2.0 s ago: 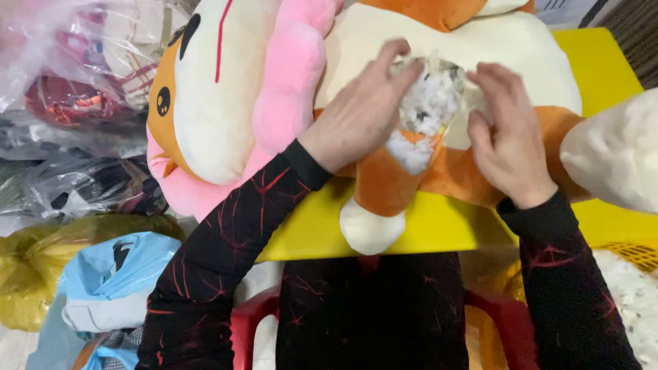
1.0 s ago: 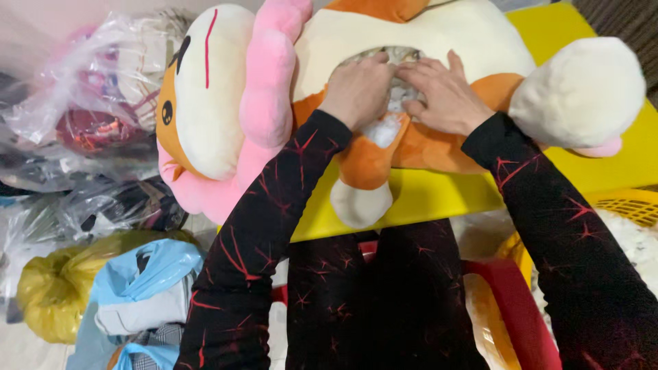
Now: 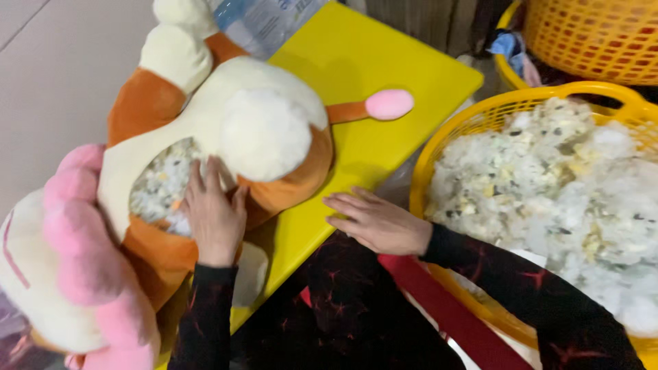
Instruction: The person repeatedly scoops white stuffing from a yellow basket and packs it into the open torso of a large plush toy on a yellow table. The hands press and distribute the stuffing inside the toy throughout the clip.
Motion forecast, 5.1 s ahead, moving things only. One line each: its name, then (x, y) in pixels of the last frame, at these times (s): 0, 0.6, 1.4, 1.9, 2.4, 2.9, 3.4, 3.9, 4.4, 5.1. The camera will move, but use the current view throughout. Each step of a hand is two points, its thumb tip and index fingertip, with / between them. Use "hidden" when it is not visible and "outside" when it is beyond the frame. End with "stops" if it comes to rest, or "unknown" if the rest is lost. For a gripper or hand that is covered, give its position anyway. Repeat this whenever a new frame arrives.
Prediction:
clump of white stuffing: hidden hidden (530, 194) (550, 216) (283, 209) (149, 189) (176, 172) (152, 181) (191, 163) (177, 167)
left hand: (243, 191)/(211, 161) (484, 209)/(498, 174) (506, 193)/(488, 172) (540, 224)/(532, 200) (255, 236)/(243, 211) (146, 235)/(107, 195) (161, 192)/(155, 182) (186, 230)/(156, 198) (228, 193)/(199, 171) (207, 192)/(198, 183)
right hand: (351, 232)/(332, 217) (511, 236)/(523, 188) (512, 220)/(556, 166) (545, 233)/(554, 208) (306, 220)/(302, 196) (199, 187)/(160, 156) (192, 160)/(178, 152) (183, 163)/(164, 157) (207, 174)/(194, 163) (197, 178)/(178, 166)

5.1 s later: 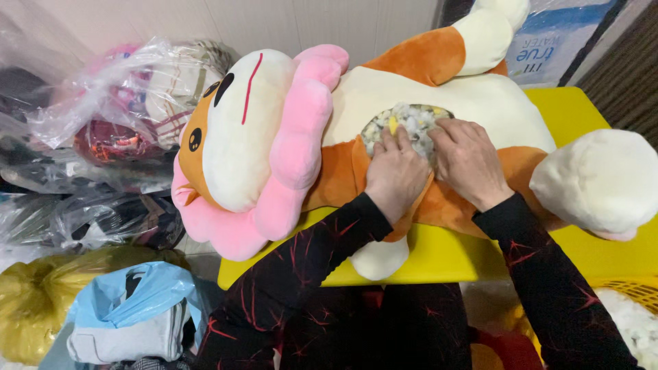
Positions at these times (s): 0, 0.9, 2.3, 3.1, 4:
clump of white stuffing: (416, 127) (426, 113) hidden hidden hidden
left hand: (415, 166)/(404, 151) (422, 132)/(420, 123) (463, 178)/(471, 149) (478, 181)/(472, 156) outside
right hand: (436, 151)/(429, 129) (443, 145)/(439, 130) (472, 261)/(472, 218) outside outside

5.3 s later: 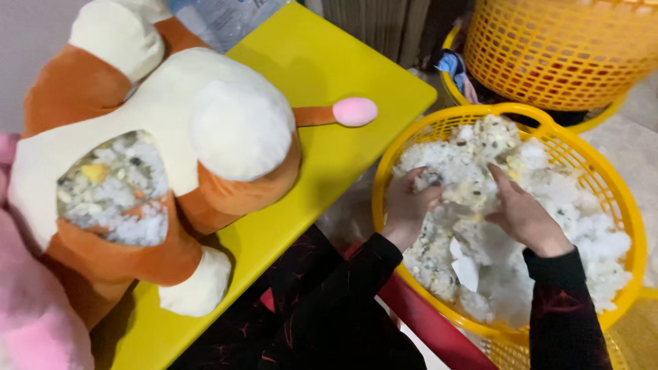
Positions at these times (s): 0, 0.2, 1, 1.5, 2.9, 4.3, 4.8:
clump of white stuffing: (463, 185) (439, 193) (23, 163) (94, 186) (147, 158) hidden hidden
left hand: (441, 190)/(434, 172) (420, 209)/(413, 184) (37, 190)/(26, 184) (99, 251)/(92, 212) (142, 185)/(133, 171) (212, 182)/(159, 142) (300, 253)/(289, 220)
right hand: (489, 216)/(490, 164) (455, 230)/(468, 158) (51, 169)/(9, 141) (173, 228)/(100, 184) (180, 157)/(211, 145) (293, 244)/(279, 228) (367, 200)/(355, 170)

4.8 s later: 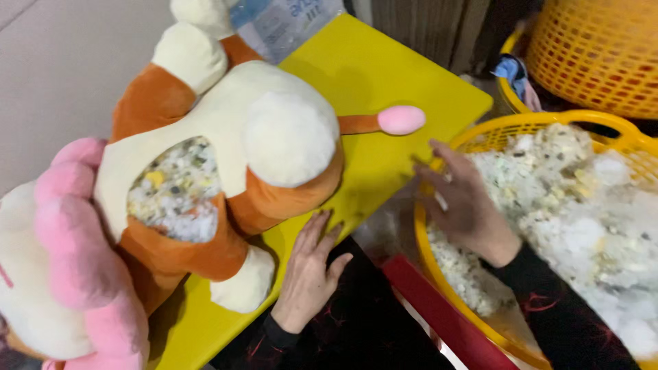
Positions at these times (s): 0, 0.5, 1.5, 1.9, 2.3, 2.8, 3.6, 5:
clump of white stuffing: hidden (540, 231) (546, 238) (417, 253) (159, 184) (202, 162) hidden hidden
left hand: (345, 253)/(336, 220) (510, 264)/(510, 218) (518, 247)/(516, 238) (409, 275)/(395, 248) (157, 197)/(120, 170) (201, 184)/(197, 174) (125, 246)/(128, 221) (501, 264)/(494, 220)
right hand: (417, 204)/(405, 173) (554, 273)/(579, 206) unknown

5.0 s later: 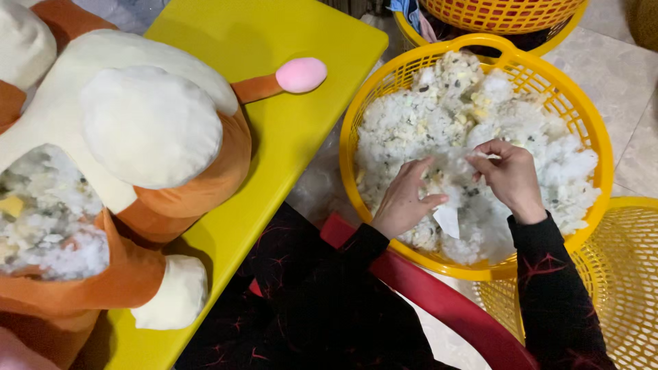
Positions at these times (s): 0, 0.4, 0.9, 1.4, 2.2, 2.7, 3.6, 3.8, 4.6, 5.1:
clump of white stuffing: (452, 173) (447, 168) (415, 174) (60, 231) (30, 164) (79, 161) hidden hidden hidden hidden
left hand: (443, 198)/(430, 157) (423, 156)/(429, 152) (417, 179)/(405, 156) (38, 258)/(1, 234) (86, 205)/(76, 185) (75, 200)/(71, 198) (28, 239)/(11, 214) (29, 258)/(2, 232) (370, 206)/(370, 198) (403, 195)/(390, 161)
right hand: (473, 159)/(475, 157) (475, 161)/(467, 156) (432, 186)/(423, 164) (123, 202)/(101, 211) (78, 191)/(60, 171) (121, 140)/(132, 136) (48, 211)/(33, 200) (130, 253)/(110, 236) (450, 184)/(448, 176) (461, 145)/(477, 146)

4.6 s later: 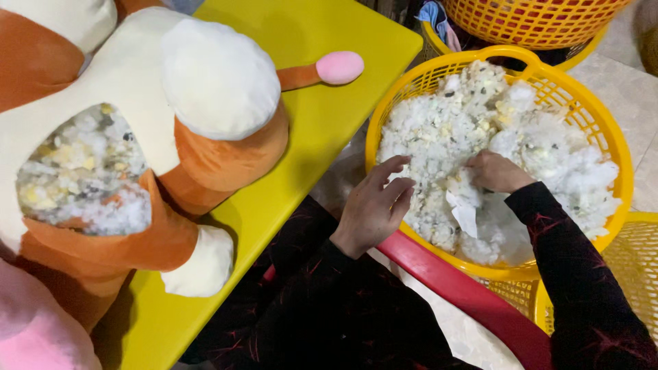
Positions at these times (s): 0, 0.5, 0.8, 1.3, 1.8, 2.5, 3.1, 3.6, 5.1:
clump of white stuffing: hidden (492, 143) (456, 152) (410, 165) (179, 219) (40, 153) (104, 143) hidden hidden
left hand: (410, 194)/(410, 186) (440, 186)/(427, 153) (457, 163)/(445, 139) (408, 173)/(409, 161) (181, 235)/(169, 211) (115, 210)/(72, 173) (115, 179)/(106, 177) (189, 214)/(180, 188) (76, 215)/(57, 202)
right hand: (473, 187)/(471, 178) (494, 142)/(510, 145) (465, 153)/(479, 152) (485, 170)/(500, 140) (202, 218)/(172, 211) (116, 171)/(68, 154) (144, 139)/(158, 133) (353, 217)/(327, 204) (117, 183)/(75, 176)

